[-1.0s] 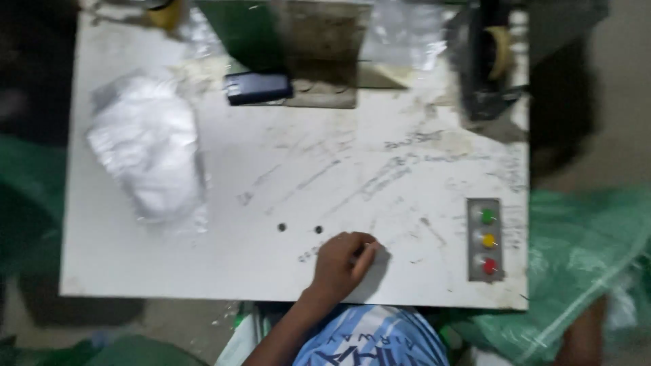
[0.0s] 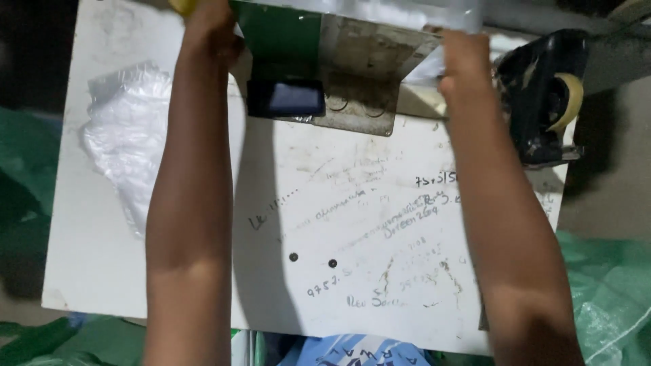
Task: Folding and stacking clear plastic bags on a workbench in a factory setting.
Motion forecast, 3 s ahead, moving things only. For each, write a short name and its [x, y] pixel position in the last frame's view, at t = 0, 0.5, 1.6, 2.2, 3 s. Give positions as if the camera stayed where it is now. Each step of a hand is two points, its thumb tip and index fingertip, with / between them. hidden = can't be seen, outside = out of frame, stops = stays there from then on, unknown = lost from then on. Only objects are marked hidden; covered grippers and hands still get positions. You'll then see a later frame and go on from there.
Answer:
flat clear plastic bag: [189, 25] [167, 19] [318, 235] stops
folded whitish plastic bag: [453, 17] [448, 142] [402, 353] [420, 314] [434, 302]
left hand: outside/[235, 5] [191, 64]/[203, 26] outside/[374, 349] [365, 335]/[350, 293] [195, 234]/[177, 238]
right hand: [443, 39]/[447, 27] [458, 185]/[487, 174] outside/[418, 299] [427, 326]/[430, 305] [422, 307]/[425, 282]

